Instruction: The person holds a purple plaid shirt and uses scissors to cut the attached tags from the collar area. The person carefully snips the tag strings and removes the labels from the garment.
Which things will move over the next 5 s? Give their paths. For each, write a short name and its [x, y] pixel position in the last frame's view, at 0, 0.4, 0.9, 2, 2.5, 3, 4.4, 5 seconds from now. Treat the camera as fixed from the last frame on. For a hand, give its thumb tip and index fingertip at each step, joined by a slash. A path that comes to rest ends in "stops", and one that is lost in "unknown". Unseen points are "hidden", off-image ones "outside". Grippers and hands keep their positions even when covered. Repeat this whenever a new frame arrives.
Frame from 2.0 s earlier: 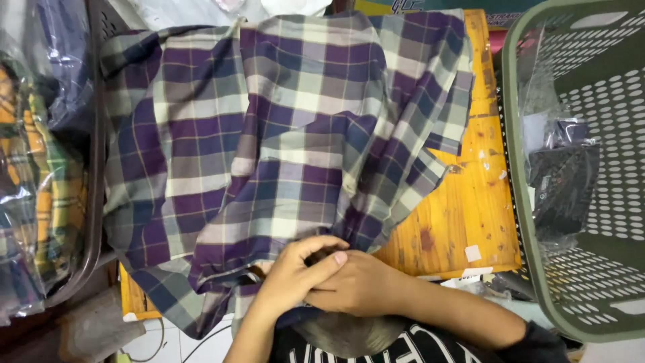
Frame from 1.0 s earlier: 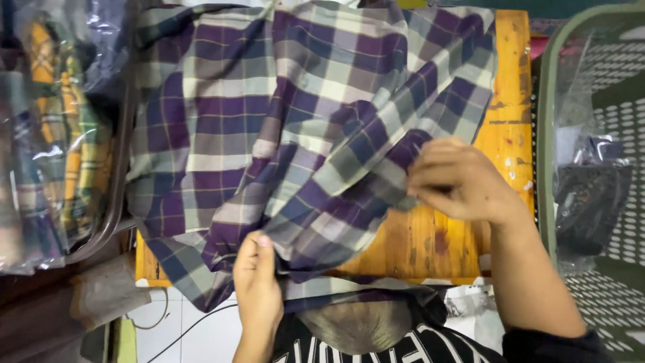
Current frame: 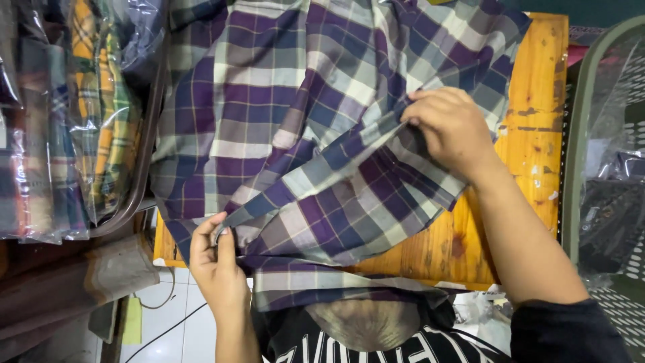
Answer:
purple plaid shirt: [328, 141] [324, 137] [315, 136] [317, 144] [306, 147] [304, 148] [319, 176] [297, 160]
left hand: [224, 231]/[222, 217] [212, 241]/[210, 232] [219, 260]/[216, 249] [197, 259]/[187, 246] [133, 274]/[149, 267] [291, 206]/[270, 188] [418, 358]/[431, 360] [109, 148]/[135, 173]
right hand: [414, 115]/[405, 122] [417, 88]/[404, 82] [442, 58]/[442, 45] [378, 243]/[375, 242] [342, 290]/[334, 278] [456, 94]/[473, 63] [299, 210]/[302, 213] [399, 213]/[379, 205]

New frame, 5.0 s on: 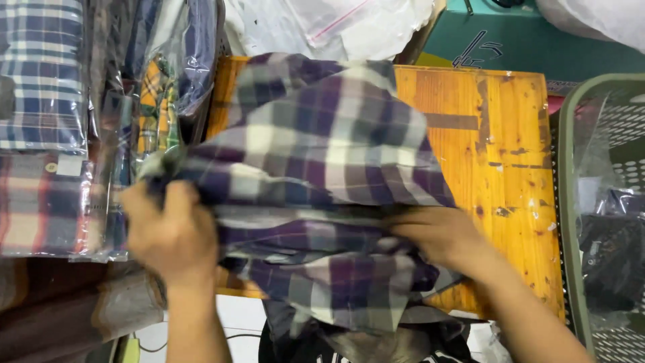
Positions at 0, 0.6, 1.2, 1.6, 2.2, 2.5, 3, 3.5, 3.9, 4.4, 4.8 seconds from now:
purple plaid shirt: [322, 192] [356, 201] [383, 179] [385, 187] [332, 184] [355, 179] stops
left hand: [173, 179]/[188, 200] [410, 281]/[421, 234] [396, 291]/[372, 279] [292, 205]/[301, 194] [352, 262]/[345, 254] [338, 305]/[325, 308] [340, 264]/[321, 240] [311, 231]/[318, 241] [363, 238]/[340, 210] [350, 232]/[338, 226] [341, 231]/[340, 232]
right hand: [411, 240]/[393, 233] [421, 216]/[390, 165] [451, 195]/[445, 184] [430, 275]/[435, 269] [373, 239]/[354, 241] [399, 131]/[419, 112] [353, 258]/[357, 250] [390, 246]/[389, 236] [369, 225]/[370, 220] [362, 222]/[360, 218] [354, 228]/[354, 227]

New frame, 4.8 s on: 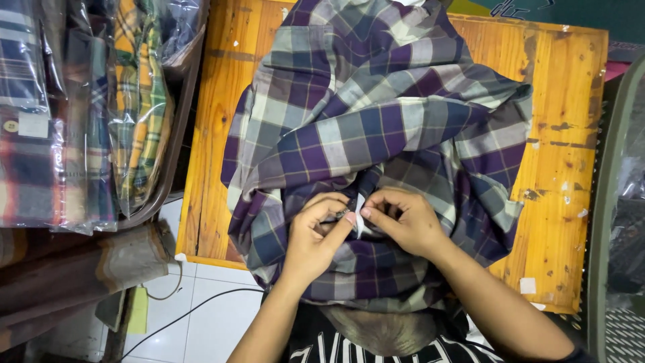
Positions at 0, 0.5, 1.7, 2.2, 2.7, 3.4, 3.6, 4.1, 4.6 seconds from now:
left hand: [352, 215]/[350, 216] [343, 215]/[357, 210] [348, 217]/[345, 214] [372, 208]/[361, 200] [338, 211]/[340, 214] [357, 209]/[346, 216] [344, 204]/[342, 218] [367, 220]/[372, 222] [361, 225]/[365, 227]
right hand: [365, 210]/[365, 209] [384, 209]/[381, 200] [396, 209]/[392, 210] [396, 213]/[390, 216] [409, 210]/[407, 218] [407, 209]/[409, 232] [401, 210]/[404, 228] [378, 203]/[392, 232] [396, 202]/[403, 233]

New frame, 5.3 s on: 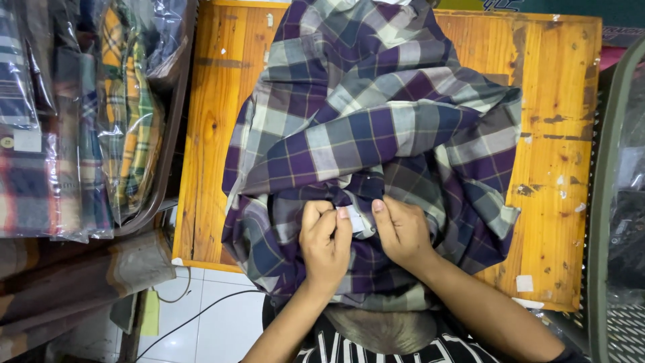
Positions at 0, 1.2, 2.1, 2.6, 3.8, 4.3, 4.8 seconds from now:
purple plaid shirt: [370, 153] [370, 154] [369, 155] [368, 161] [362, 175] [353, 193] [362, 182]
left hand: [340, 210]/[343, 230] [368, 231]/[363, 236] [332, 229]/[330, 221] [338, 201]/[317, 170] [346, 254]/[318, 220] [355, 238]/[299, 178] [294, 176]/[299, 163]
right hand: [380, 201]/[385, 231] [390, 198]/[389, 204] [392, 188]/[389, 192] [368, 264]/[369, 240] [413, 137]/[409, 128] [354, 155]/[356, 134] [336, 167]/[327, 138]

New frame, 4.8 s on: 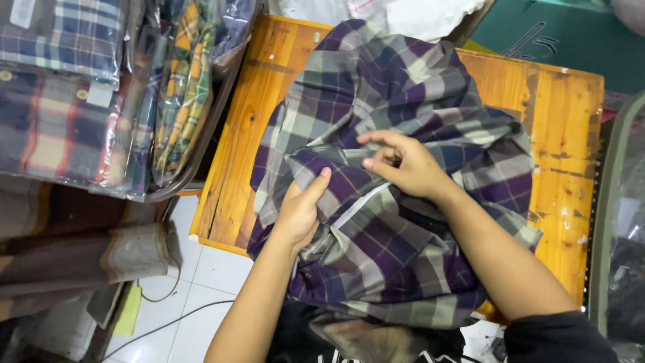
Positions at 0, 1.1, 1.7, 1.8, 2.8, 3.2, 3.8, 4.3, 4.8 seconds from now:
purple plaid shirt: [388, 182] [394, 186] [381, 186] [378, 184] [387, 181] [404, 176] [410, 146] [404, 146] [409, 153]
left hand: [328, 166]/[331, 158] [338, 207]/[327, 184] [332, 201]/[324, 189] [332, 200]/[324, 189] [325, 190]/[324, 177] [392, 182]/[383, 172] [364, 149]/[394, 134] [350, 141]/[382, 128] [367, 155]/[385, 133]
right hand: [367, 164]/[361, 139] [374, 203]/[370, 199] [364, 227]/[342, 217] [362, 231]/[343, 221] [358, 191]/[355, 196] [385, 173]/[389, 168] [401, 138]/[403, 141] [409, 145]/[394, 144] [403, 154]/[393, 148]

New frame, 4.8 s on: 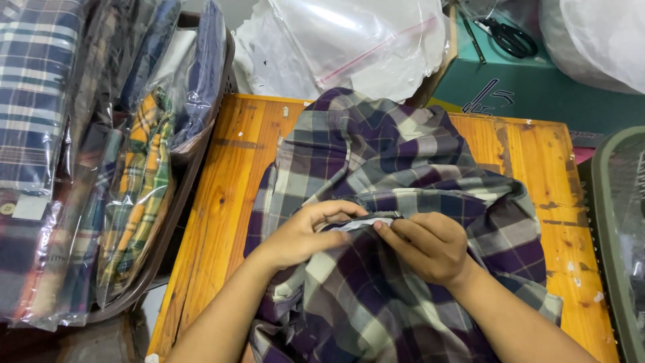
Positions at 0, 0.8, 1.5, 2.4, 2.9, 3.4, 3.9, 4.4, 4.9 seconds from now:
left hand: [348, 238]/[365, 210] [361, 225]/[372, 215] [354, 235]/[354, 201] [356, 248]/[354, 214] [340, 211]/[349, 201] [343, 209]/[344, 203] [346, 215]/[349, 204] [347, 213]/[350, 207] [346, 219]/[348, 205]
right hand: [389, 236]/[377, 229] [379, 220]/[381, 217] [394, 206]/[393, 210] [393, 205]/[393, 205] [400, 196]/[395, 194] [401, 203]/[404, 180] [393, 205]/[388, 199] [397, 206]/[398, 199] [408, 201]/[407, 186]

